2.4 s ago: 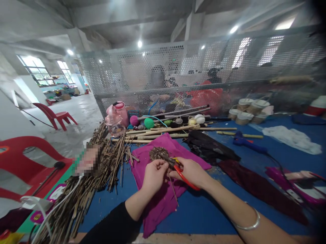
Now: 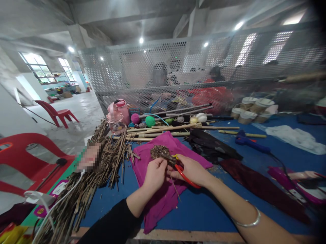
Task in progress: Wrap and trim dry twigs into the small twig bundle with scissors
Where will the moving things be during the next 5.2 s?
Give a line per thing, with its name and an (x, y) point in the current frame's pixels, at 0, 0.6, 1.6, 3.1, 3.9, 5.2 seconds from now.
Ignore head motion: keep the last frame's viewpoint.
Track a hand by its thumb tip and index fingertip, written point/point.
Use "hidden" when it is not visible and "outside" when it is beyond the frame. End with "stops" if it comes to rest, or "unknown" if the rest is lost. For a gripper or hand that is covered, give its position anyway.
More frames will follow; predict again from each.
left hand: (169, 159)/(170, 165) (169, 160)/(171, 167) (170, 162)/(172, 166) (165, 157)/(166, 152) (167, 156)/(169, 160) (172, 162)/(173, 166)
right hand: (171, 173)/(174, 164) (172, 172)/(179, 168) (171, 173)/(175, 166) (171, 164)/(178, 163) (175, 170)/(175, 162) (171, 174)/(175, 162)

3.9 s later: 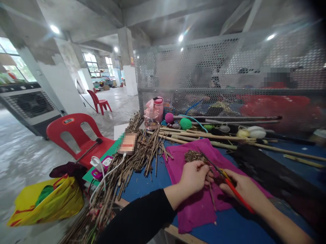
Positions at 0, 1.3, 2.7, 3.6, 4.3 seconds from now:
thin dry twig: (211, 191) (219, 199) (215, 196) (213, 189) (215, 193)
left hand: (211, 165)/(212, 171) (218, 173)/(218, 178) (215, 170)/(213, 177) (217, 170)/(211, 173) (216, 171)/(212, 176)
right hand: (217, 183)/(216, 174) (213, 186)/(218, 174) (214, 183)/(220, 178) (214, 179)/(217, 173) (212, 180)/(221, 181)

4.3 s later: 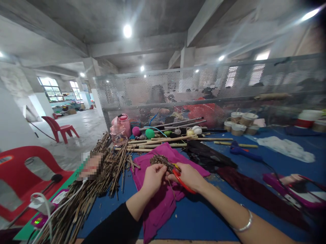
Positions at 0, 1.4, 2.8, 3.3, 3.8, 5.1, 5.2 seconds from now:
thin dry twig: (171, 186) (172, 188) (170, 186) (167, 183) (167, 180) (167, 183) (167, 184)
right hand: (169, 176)/(177, 174) (168, 178)/(175, 176) (167, 178)/(170, 172) (168, 176)/(173, 170) (168, 176)/(171, 169) (168, 177)/(173, 169) (168, 176)/(173, 171)

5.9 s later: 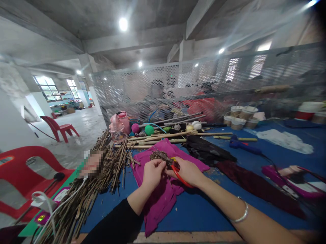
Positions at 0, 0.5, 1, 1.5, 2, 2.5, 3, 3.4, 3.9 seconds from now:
thin dry twig: (168, 177) (168, 178) (166, 172) (166, 171) (165, 170) (165, 170) (165, 169) (166, 171) (166, 173)

